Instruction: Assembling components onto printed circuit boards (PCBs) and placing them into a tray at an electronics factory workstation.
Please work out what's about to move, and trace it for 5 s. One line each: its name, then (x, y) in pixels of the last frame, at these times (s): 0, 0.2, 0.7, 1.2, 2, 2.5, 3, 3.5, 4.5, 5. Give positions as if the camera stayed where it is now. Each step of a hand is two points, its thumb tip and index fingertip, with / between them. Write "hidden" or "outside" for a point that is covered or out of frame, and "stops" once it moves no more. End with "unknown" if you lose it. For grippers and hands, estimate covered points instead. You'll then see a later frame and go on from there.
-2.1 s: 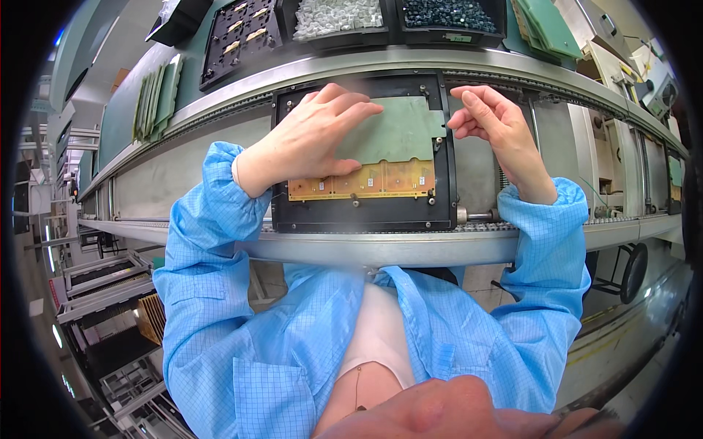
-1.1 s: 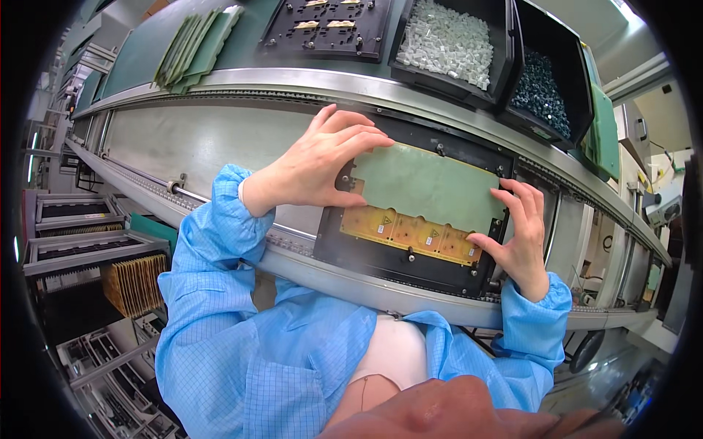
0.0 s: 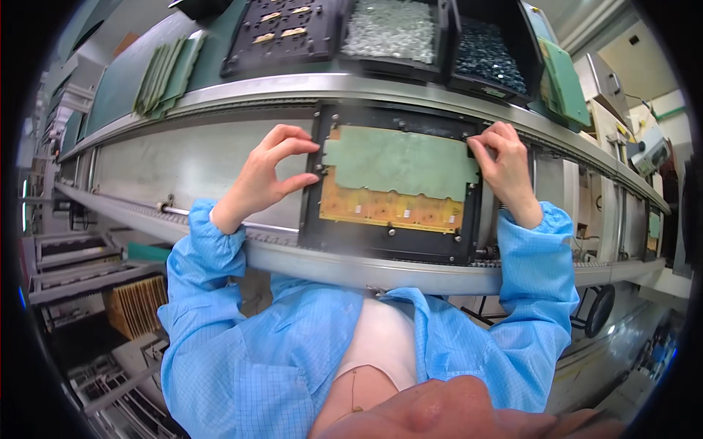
black carrier tray with covered circuit board: (393, 184) (406, 181) (473, 186) (568, 217) stops
green cover plate: (400, 162) (413, 159) (480, 172) (571, 208) stops
black carrier tray with cream pads: (282, 27) (282, 27) (282, 27) (282, 27) (300, 46) (284, 142) (368, 171) (378, 175) (386, 177) (435, 152)
left hand: (315, 173)/(317, 148) (319, 161)/(319, 142) (402, 177)/(409, 151) (312, 60)/(317, 57) (262, 79)/(250, 69) (294, 198)/(278, 161) (295, 154)/(306, 164) (301, 170)/(303, 185) (311, 174)/(309, 188) (215, 187)/(206, 176)
right hand: (478, 141)/(480, 140) (498, 146)/(496, 138) (409, 244)/(409, 229) (456, 223)/(470, 222) (437, 209)/(441, 202) (341, 154)/(333, 148) (450, 179)/(437, 172) (455, 181)/(443, 179) (458, 184)/(449, 180) (501, 167)/(495, 157)

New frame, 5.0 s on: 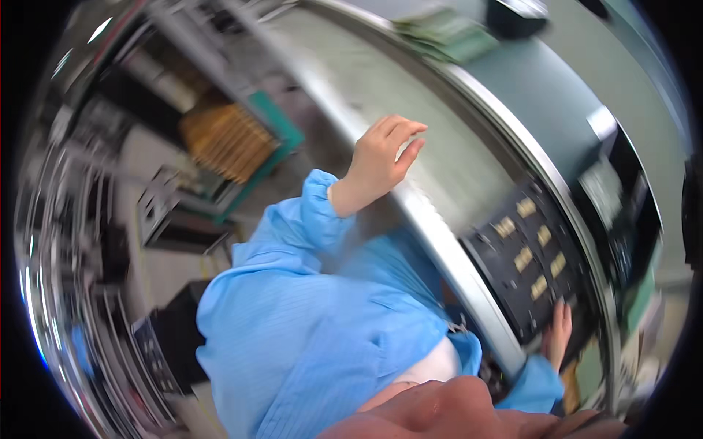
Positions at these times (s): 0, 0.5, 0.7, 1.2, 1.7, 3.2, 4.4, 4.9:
black carrier tray with cream pads: (529, 258) (537, 244) (537, 239) (516, 265) stops
yellow circuit board panel: hidden (215, 119) (220, 120) (440, 194) (541, 236) (509, 257) (514, 255) (517, 258)
left hand: (416, 143)/(419, 128) (235, 127)/(214, 121) (229, 142)/(220, 130) (399, 232)/(417, 231) (479, 271)/(502, 265) (478, 232)/(497, 202) (487, 225)/(502, 204) (487, 225)/(508, 199)
right hand: (560, 304)/(559, 295) (578, 290)/(575, 282) (575, 285)/(571, 278) (528, 267)/(530, 241) (573, 238)/(572, 217) (536, 291)/(550, 276) (522, 299)/(537, 286) (531, 306)/(539, 290)

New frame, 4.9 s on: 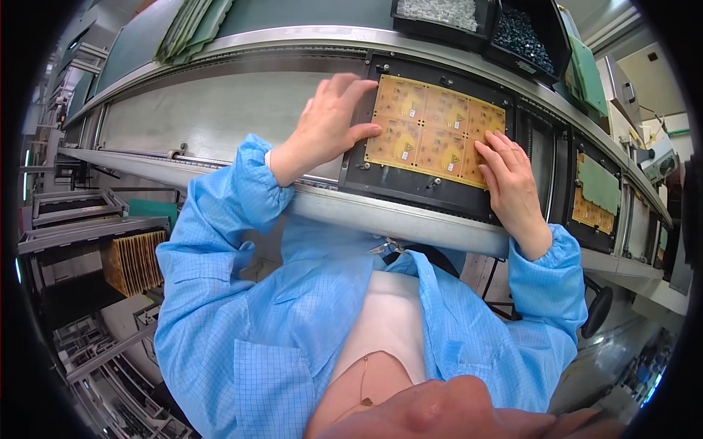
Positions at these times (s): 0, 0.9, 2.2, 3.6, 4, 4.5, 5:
yellow circuit board panel: (435, 131) (416, 133) stops
left hand: (374, 127)/(373, 88) (341, 154)/(357, 156) (399, 184)/(402, 176) (364, 77)/(356, 78) (356, 79)/(351, 78) (360, 85)/(356, 75) (328, 124)/(347, 110)
right hand: (489, 165)/(484, 144) (503, 197)/(498, 185) (435, 86)/(435, 72) (498, 109)/(498, 103) (489, 109)/(492, 110) (502, 117)/(503, 109) (473, 135)/(498, 109)

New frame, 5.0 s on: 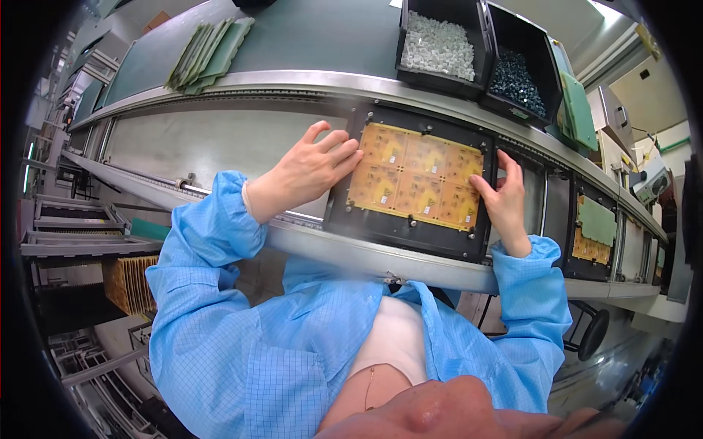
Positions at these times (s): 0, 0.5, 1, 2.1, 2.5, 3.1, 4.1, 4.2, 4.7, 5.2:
small white connector: hidden hidden hidden (496, 155) (487, 154) (473, 153) stops
small dark capacitor: hidden hidden hidden (496, 148) (494, 150) (485, 155) (479, 163) (480, 163) (485, 163) (452, 180)
left hand: (340, 166)/(359, 153) (445, 63)/(445, 57) (443, 58)/(444, 56) (448, 143)/(446, 139) (449, 144)/(446, 140) (432, 57)/(429, 55) (452, 70)/(453, 63) (444, 74)/(443, 69) (435, 79)/(432, 75) (450, 110)/(448, 103)
right hand: (474, 177)/(499, 151) (473, 162)/(497, 135) (507, 89)/(507, 81) (490, 151)/(486, 144) (486, 152)/(485, 145) (484, 158)/(479, 154) (486, 171)/(485, 165) (487, 170)/(486, 165) (496, 169)/(496, 167) (444, 203)/(442, 188)

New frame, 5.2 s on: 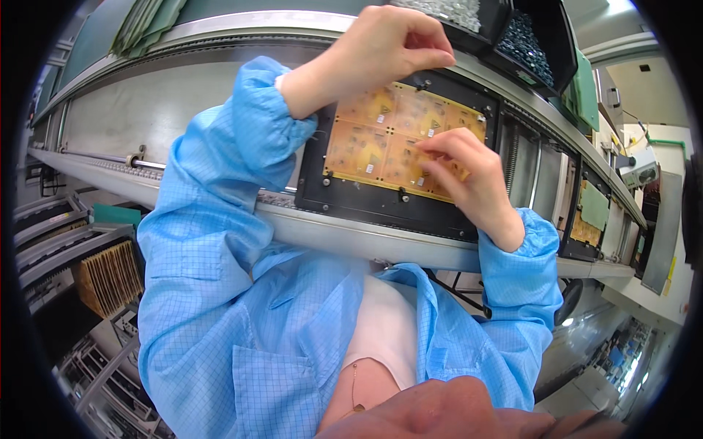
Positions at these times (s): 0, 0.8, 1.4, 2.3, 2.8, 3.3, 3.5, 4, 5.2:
small white connector: hidden hidden hidden hidden hidden (425, 99) (427, 101) (452, 136) (471, 158)
small dark capacitor: (442, 141) (351, 182) (492, 135) (493, 131) (476, 125) stops
small dark capacitor: hidden hidden hidden hidden hidden hidden hidden (507, 46) (485, 128)
left hand: (446, 60)/(443, 52) (424, 87)/(422, 77) (441, 151)/(443, 142) (430, 129)/(427, 122) (422, 115)/(419, 109) (404, 100)/(405, 96) (404, 102)/(403, 99) (424, 126)/(423, 121) (441, 82)/(437, 77)
right hand: (430, 163)/(429, 145) (391, 185)/(384, 175) (489, 141)/(488, 128) (497, 135)/(501, 121) (508, 130)/(504, 114) (491, 115)/(485, 101) (520, 58)/(521, 51) (511, 49)/(509, 43) (484, 132)/(480, 123)

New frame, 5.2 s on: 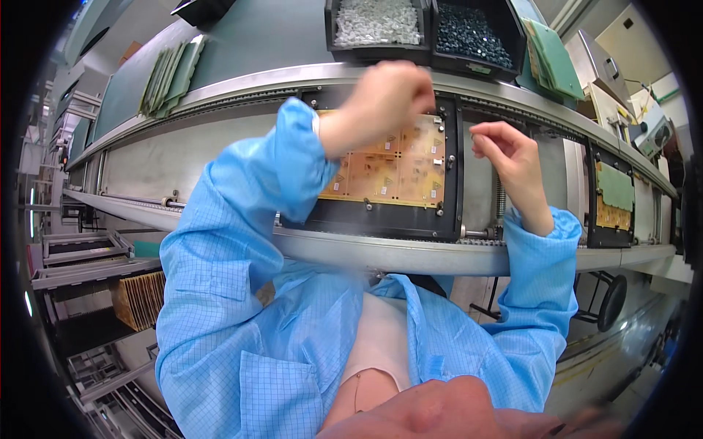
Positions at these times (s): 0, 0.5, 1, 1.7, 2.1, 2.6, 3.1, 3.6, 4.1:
small white connector: hidden hidden hidden hidden hidden hidden hidden (407, 119) (426, 116)
small dark capacitor: (471, 133) (469, 159) (454, 167) (462, 172) (464, 166) (470, 166) (468, 169) stops
left hand: (425, 101)/(422, 97) (421, 37)/(412, 31) (407, 35)/(401, 29) (388, 94)/(387, 93) (395, 89)/(396, 90) (393, 88)/(394, 89) (391, 90)/(390, 91) (398, 121)/(404, 124) (416, 114)/(421, 111)
right hand: (478, 138)/(473, 131) (480, 165)/(475, 154) (475, 174)/(473, 165) (487, 178)/(486, 172) (490, 168)/(494, 167) (495, 170)/(499, 169) (494, 174)/(497, 170) (500, 53)/(498, 45) (483, 40)/(484, 37)

